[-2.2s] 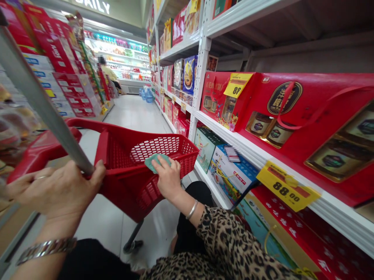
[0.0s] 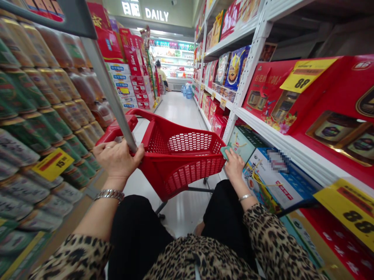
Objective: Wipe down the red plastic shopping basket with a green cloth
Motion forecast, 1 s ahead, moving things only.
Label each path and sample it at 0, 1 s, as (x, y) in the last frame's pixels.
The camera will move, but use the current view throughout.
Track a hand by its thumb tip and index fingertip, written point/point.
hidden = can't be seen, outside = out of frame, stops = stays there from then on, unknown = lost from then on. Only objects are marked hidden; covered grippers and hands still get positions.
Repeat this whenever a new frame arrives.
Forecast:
green cloth: (226, 152) (169, 158)
right hand: (229, 161)/(224, 150) (175, 168)/(165, 157)

